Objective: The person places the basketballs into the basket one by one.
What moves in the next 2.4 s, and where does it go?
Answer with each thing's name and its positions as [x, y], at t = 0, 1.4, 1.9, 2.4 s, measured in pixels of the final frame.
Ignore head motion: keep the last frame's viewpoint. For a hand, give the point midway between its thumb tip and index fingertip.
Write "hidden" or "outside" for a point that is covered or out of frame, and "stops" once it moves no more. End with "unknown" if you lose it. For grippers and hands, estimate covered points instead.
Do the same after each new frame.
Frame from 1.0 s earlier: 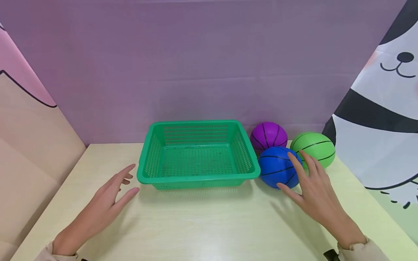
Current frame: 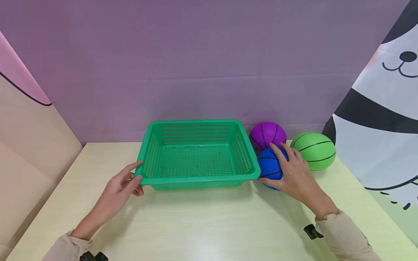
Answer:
blue basketball: [275, 167] [282, 163] [284, 154] [282, 146]
right hand: [271, 161] [281, 156] [283, 149] [280, 144]

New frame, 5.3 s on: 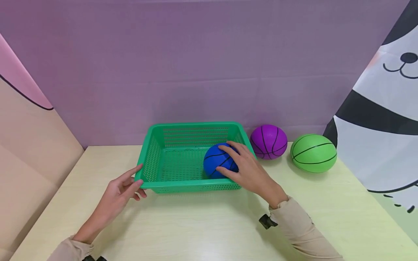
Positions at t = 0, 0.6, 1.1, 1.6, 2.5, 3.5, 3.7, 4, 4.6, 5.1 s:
green basketball: [313, 153] [313, 153] [313, 153] [313, 153] [313, 153] [310, 153] [310, 153] [310, 153] [310, 147] [306, 137]
right hand: [225, 157] [234, 152] [272, 134] [296, 134] [312, 139] [308, 142] [307, 142] [308, 142] [309, 136] [305, 130]

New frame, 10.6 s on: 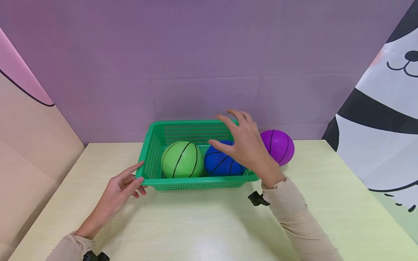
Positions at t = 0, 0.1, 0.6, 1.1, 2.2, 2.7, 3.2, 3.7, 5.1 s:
purple basketball: [277, 147] [277, 147] [277, 147] [277, 147] [271, 147] [271, 147] [271, 147] [270, 143] [261, 124]
right hand: [221, 130] [225, 128] [250, 123] [266, 124] [270, 136] [270, 137] [270, 137] [269, 134] [259, 117]

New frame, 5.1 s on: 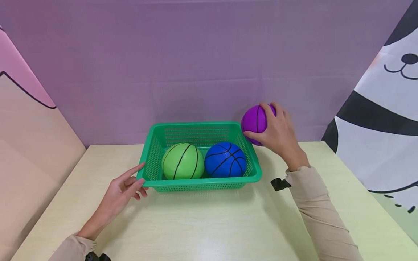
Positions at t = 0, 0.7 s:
purple basketball: [261, 125] [232, 118]
right hand: [259, 119] [230, 113]

